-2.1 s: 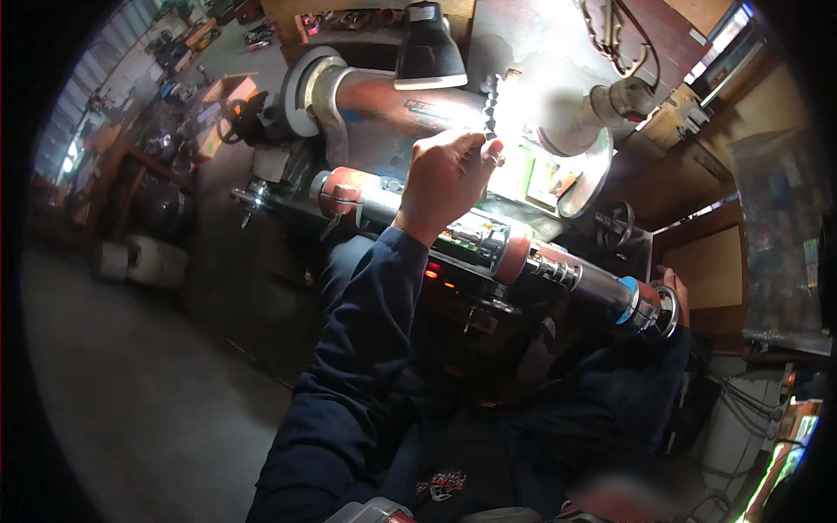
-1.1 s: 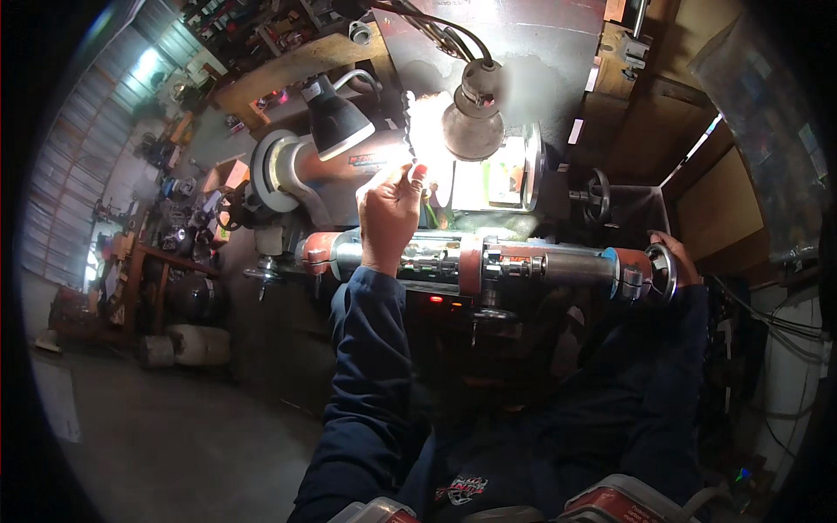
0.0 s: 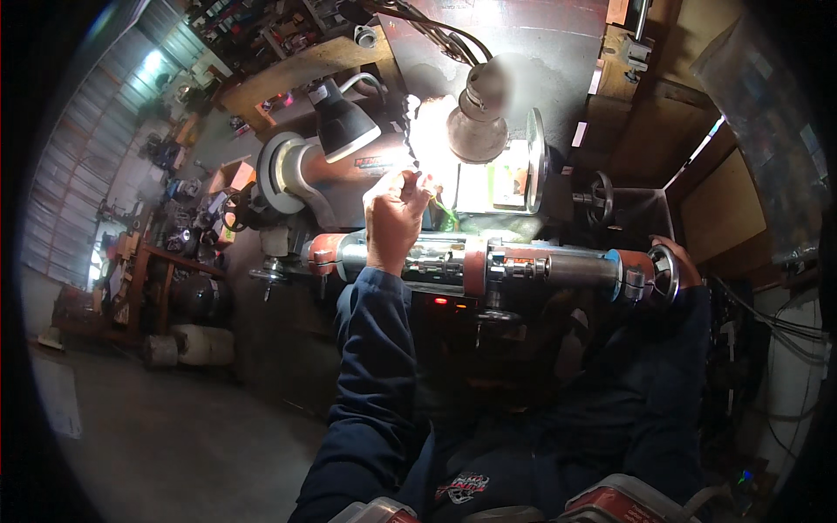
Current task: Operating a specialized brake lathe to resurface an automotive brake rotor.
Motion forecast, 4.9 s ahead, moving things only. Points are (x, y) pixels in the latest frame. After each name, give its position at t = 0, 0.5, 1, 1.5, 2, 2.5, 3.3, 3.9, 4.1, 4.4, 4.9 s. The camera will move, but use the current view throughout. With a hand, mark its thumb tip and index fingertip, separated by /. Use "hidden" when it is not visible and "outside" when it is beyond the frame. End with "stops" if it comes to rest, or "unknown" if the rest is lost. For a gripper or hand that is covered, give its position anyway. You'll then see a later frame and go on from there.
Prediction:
segmented flexible coolant hose: (408, 131) (406, 131) (409, 131) (410, 153) stops
left hand: (431, 182)/(425, 181) (428, 187)/(419, 182) (429, 186)/(418, 184) (376, 220)/(376, 219) (467, 380)/(464, 371) (529, 288)/(525, 274) (478, 271)/(459, 262) (412, 288)/(386, 290) (443, 286)/(387, 284) (486, 286)/(402, 271) (484, 280)/(397, 277)
right hand: (655, 247)/(649, 239) (650, 277)/(648, 241) (649, 269)/(645, 240) (648, 281)/(641, 257) (644, 283)/(633, 266) (652, 277)/(643, 272) (652, 258)/(653, 250) (677, 302)/(685, 286) (674, 297)/(690, 272) (620, 265)/(635, 241) (621, 248)/(628, 240)

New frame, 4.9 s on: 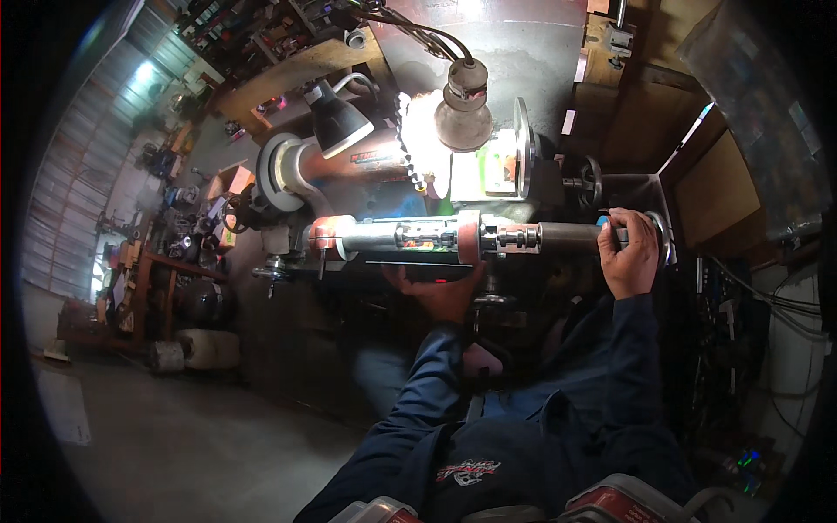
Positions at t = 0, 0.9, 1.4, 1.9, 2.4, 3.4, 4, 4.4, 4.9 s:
dark splash guard plate: (421, 271) (418, 267) (418, 267) (423, 261) (407, 247) (375, 224) (382, 227) stops
left hand: (480, 262)/(396, 262) (427, 288)/(449, 282) (434, 284)/(441, 276) (476, 263)/(387, 259) (456, 246)/(364, 243) (429, 238)/(330, 226) (432, 244)/(341, 224) unknown
right hand: (610, 224)/(617, 216) (610, 231)/(615, 224) (614, 232)/(620, 224) (604, 198)/(613, 197) (599, 193)/(609, 192) stops

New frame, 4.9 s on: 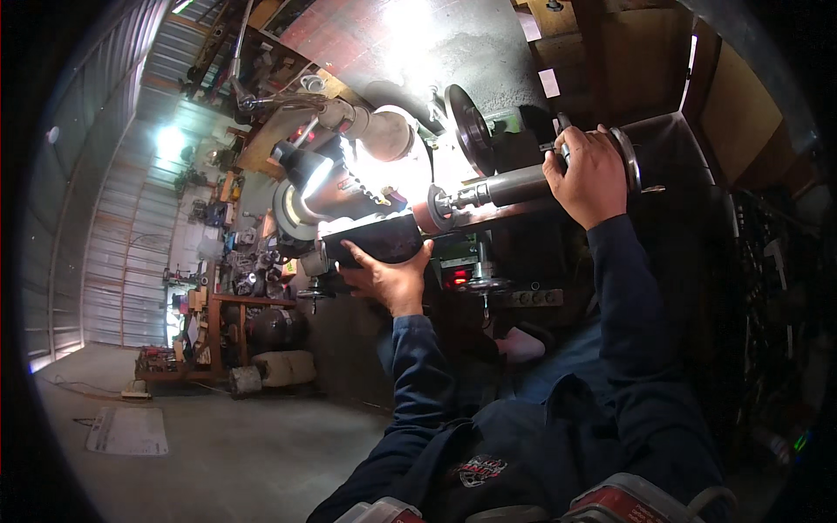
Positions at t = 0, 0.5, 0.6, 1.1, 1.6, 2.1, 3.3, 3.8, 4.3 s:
dark splash guard plate: (377, 242) (380, 273) (374, 288) (380, 293) (361, 316) (360, 385) hidden hidden hidden
left hand: (428, 246)/(341, 244) (430, 266)/(346, 281) (423, 274)/(342, 297) (419, 286)/(341, 303) (395, 306)/(321, 328) (379, 370)/(344, 396) (439, 359)/(419, 380) (396, 342)/(392, 343) (386, 319)/(375, 309)
right hand: (554, 151)/(566, 147) (555, 149)/(563, 142) (556, 150)/(563, 142) (580, 135)/(588, 128) (584, 124)/(592, 119) (608, 144)/(617, 139) (603, 176)/(607, 168) (701, 247)/(731, 231) (612, 256)/(650, 236)

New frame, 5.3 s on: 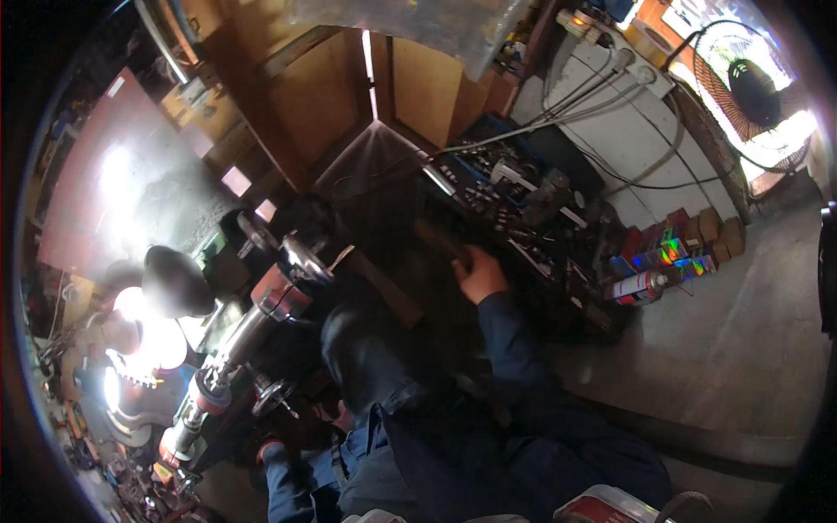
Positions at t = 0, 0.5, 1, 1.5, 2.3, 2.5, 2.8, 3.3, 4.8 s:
chrome spindle handwheel: (307, 260) (307, 260) (307, 260) (307, 260) (307, 260) (307, 260) (320, 230) (313, 245) (320, 216)
small metal hex key: hidden hidden hidden hidden (253, 447) (246, 454) (200, 427) (199, 408) (230, 396)
left hand: (300, 427)/(291, 418) (337, 411)/(333, 401) (332, 406)/(332, 401) (341, 377)/(352, 372) (256, 454)/(265, 444) (245, 458)/(249, 454) (202, 432)/(201, 431) (200, 410)/(201, 407) (230, 399)/(231, 392)
right hand: (455, 263)/(469, 244) (554, 250)/(563, 247) (569, 229)/(577, 226) (602, 229)/(609, 229) (294, 409)/(280, 400) (272, 230)/(277, 209) (299, 223)/(306, 211) (307, 233)/(302, 214) (299, 209)/(299, 184)

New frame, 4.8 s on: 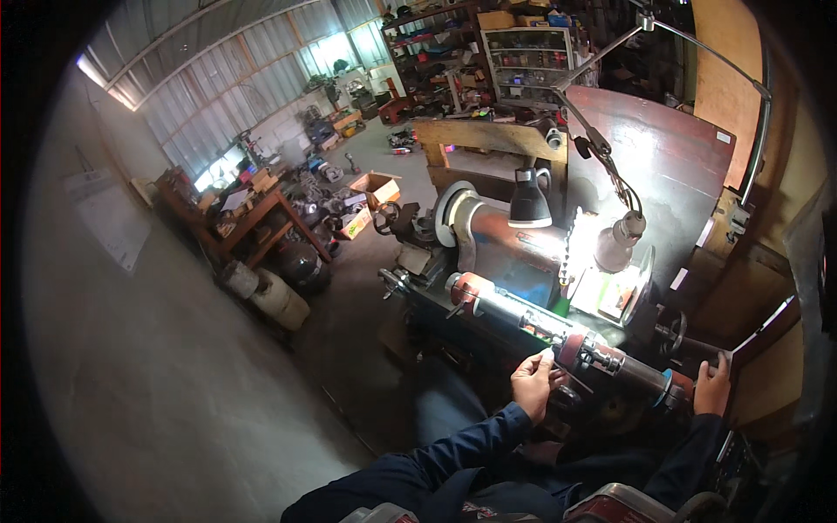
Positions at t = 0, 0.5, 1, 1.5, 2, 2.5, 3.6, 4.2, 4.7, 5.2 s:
small metal hex key: (551, 352) (520, 377) (541, 331) (539, 332) (544, 332) (547, 336) (574, 411) (585, 307) (575, 320) (622, 334)
left hand: (549, 353)/(553, 351) (538, 355)/(538, 357) (540, 335)/(540, 334) (542, 338)/(540, 334) (538, 338)/(544, 337) (542, 347)/(546, 341) (573, 395)/(578, 394) (560, 350)/(558, 347) (566, 349)/(572, 347) (559, 350)/(561, 354)
right hand: (705, 366)/(716, 354) (709, 366)/(715, 363) (702, 388)/(710, 376) (703, 389)/(711, 375) (702, 390)/(712, 374) (703, 393)/(712, 376) (578, 424)/(575, 419) (573, 315)/(584, 313) (573, 320)/(580, 319) (623, 333)/(619, 325)

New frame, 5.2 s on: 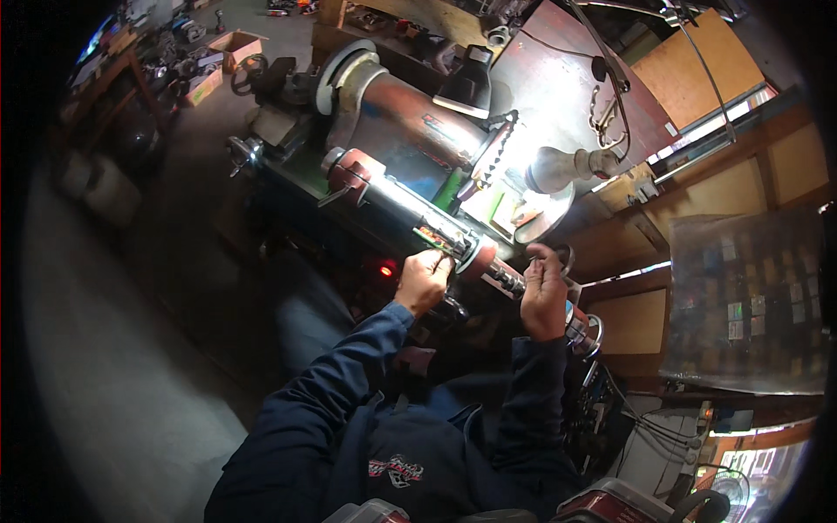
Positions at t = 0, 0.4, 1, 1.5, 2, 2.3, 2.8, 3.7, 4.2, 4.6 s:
small metal hex key: (534, 259) (501, 268) (501, 264) (491, 281) (500, 255) (505, 258) (506, 270) (494, 266) (493, 262) (499, 271)
left hand: (449, 259)/(448, 263) (444, 257)/(448, 272) (427, 260)/(426, 270) (433, 268)/(432, 260) (441, 259)/(463, 241) (447, 261)/(465, 245) (458, 252)/(457, 242) (333, 276)/(325, 265) (326, 289)/(313, 271) (324, 290)/(312, 274)
right hand: (537, 259)/(531, 248) (509, 268)/(509, 264) (508, 266)/(510, 269) (503, 290)/(506, 289) (514, 275)/(503, 259) (521, 260)/(519, 238) (519, 275)/(516, 274) (496, 275)/(500, 272) (492, 270)/(494, 278) (506, 283)/(505, 274)

